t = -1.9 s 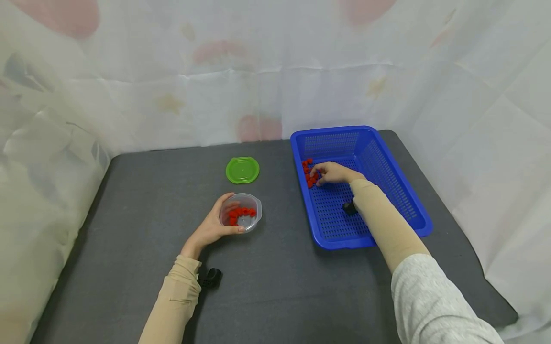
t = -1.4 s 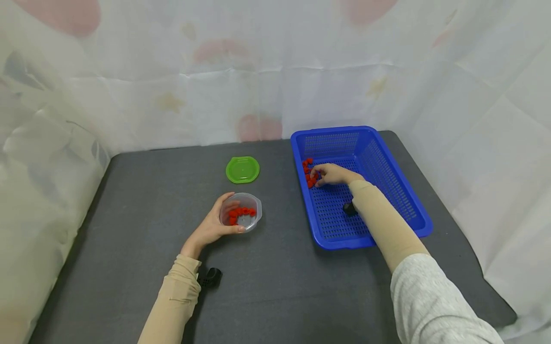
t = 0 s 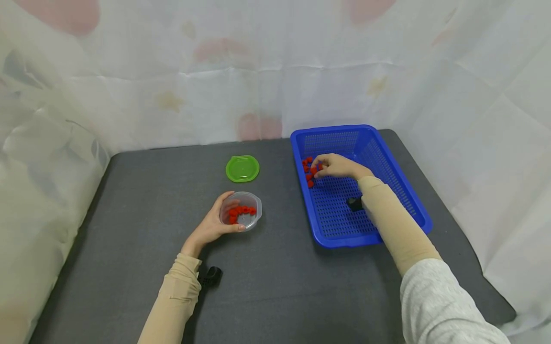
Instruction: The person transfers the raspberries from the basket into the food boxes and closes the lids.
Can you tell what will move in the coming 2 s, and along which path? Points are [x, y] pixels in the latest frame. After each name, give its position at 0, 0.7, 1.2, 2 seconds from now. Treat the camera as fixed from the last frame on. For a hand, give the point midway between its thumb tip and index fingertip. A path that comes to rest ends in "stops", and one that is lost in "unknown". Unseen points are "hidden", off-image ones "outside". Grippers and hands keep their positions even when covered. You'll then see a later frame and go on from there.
red raspberry: [318, 168] [312, 164] [304, 163] [283, 166]
right hand: [308, 173] [306, 166] [297, 166] [277, 169]

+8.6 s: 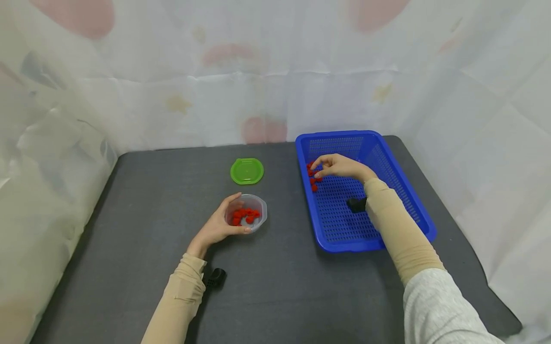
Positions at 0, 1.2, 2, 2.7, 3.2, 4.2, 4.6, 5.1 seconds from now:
red raspberry: hidden hidden [321, 175] [321, 175] [323, 173] [315, 162] [307, 157] [286, 158]
right hand: [309, 173] [316, 179] [315, 180] [314, 179] [316, 178] [311, 163] [301, 160] [281, 160]

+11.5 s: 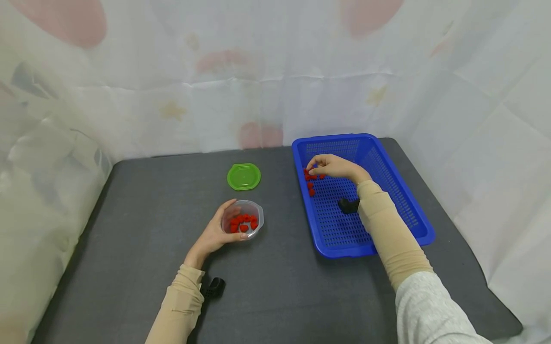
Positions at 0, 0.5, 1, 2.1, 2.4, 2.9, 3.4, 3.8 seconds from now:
red raspberry: [312, 193] [312, 193] [312, 193] [313, 192] [314, 191] [316, 186] [314, 178] [312, 169]
right hand: [303, 172] [306, 184] [307, 191] [309, 193] [310, 192] [313, 187] [309, 179] [307, 170]

